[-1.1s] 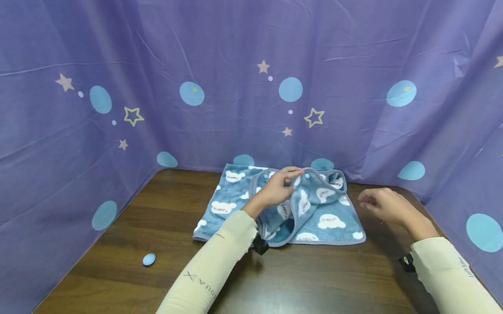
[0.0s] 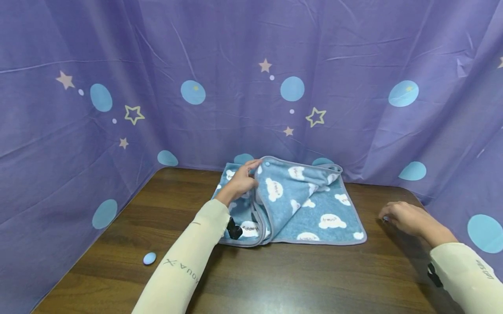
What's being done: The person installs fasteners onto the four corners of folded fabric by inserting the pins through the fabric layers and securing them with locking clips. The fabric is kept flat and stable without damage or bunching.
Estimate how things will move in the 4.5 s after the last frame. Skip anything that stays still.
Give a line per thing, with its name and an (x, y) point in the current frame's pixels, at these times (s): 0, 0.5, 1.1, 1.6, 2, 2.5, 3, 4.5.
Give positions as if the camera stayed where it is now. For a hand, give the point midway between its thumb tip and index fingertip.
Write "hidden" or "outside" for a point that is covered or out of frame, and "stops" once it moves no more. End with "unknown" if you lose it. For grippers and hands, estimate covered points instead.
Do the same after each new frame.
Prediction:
left hand: (253, 172) (250, 181) (255, 178) (286, 192) (309, 212) (328, 233) (334, 242) (328, 237)
right hand: (378, 219) (380, 222) (378, 219) (373, 213) (368, 213) (363, 216) (358, 219) (354, 218)

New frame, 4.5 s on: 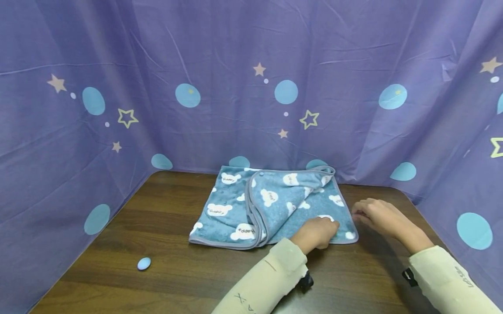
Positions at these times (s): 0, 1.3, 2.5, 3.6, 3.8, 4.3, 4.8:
blue bear-print fabric: (274, 207) (274, 206) (266, 206) (263, 206) stops
left hand: (323, 237) (327, 234) (314, 193) (307, 187) stops
right hand: (348, 218) (348, 219) (338, 198) (324, 187) stops

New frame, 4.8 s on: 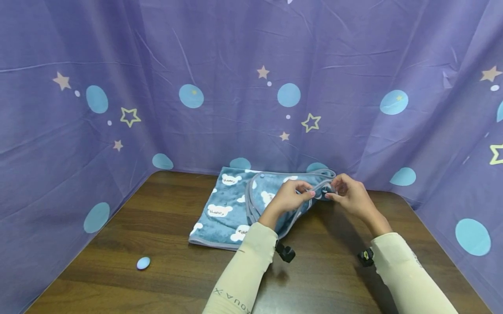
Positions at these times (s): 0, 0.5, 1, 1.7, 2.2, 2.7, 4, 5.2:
round light blue fastener pin: (143, 263) (143, 263) (143, 263) (143, 263) (143, 263) (143, 263) (143, 263) (153, 240)
left hand: (309, 193) (308, 193) (309, 193) (312, 196) (301, 193) (261, 200) (165, 241) (151, 242)

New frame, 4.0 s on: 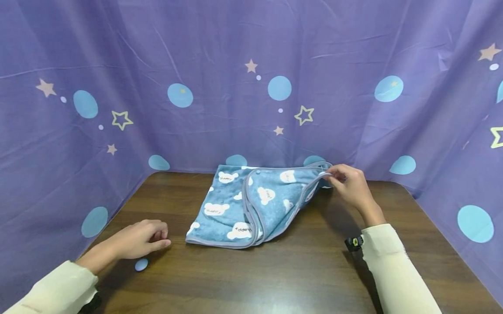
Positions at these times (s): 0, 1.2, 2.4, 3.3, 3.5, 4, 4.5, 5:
round light blue fastener pin: (141, 264) (149, 242) (229, 190) (276, 181) (283, 180) (299, 177) (304, 177) (305, 179)
left hand: (160, 242) (147, 243) (228, 189) (273, 181) (280, 181) (296, 177) (300, 176) (302, 178)
right hand: (320, 176) (320, 177) (316, 180) (313, 180) (310, 180) (305, 183) stops

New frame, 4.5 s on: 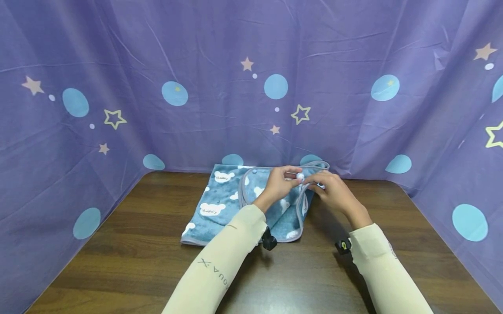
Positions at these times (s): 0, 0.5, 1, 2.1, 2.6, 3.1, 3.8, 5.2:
blue bear-print fabric: (255, 205) (255, 205) (255, 205) (257, 206) (260, 205) (263, 205) stops
round light blue fastener pin: (300, 176) (302, 178) (303, 179) (311, 184) (320, 189) (335, 205) (342, 221) hidden
left hand: (296, 176) (299, 178) (300, 179) (267, 187) (230, 186) (209, 188) (196, 195) (200, 205)
right hand: (300, 186) (302, 185) (304, 184) (310, 189) (322, 196) (340, 210) (351, 230) (280, 194)

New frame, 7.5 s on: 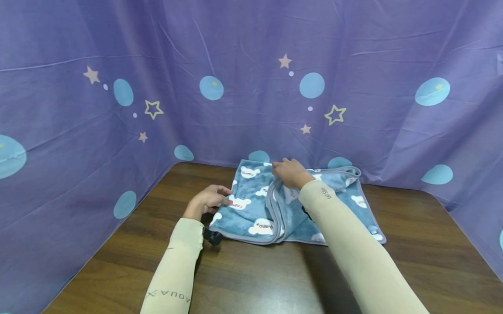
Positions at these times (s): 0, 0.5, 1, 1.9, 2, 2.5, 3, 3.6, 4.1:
right hand: (272, 176) (284, 172) (314, 175) (360, 224) (361, 229) (361, 236) (357, 241) (366, 236) (372, 228)

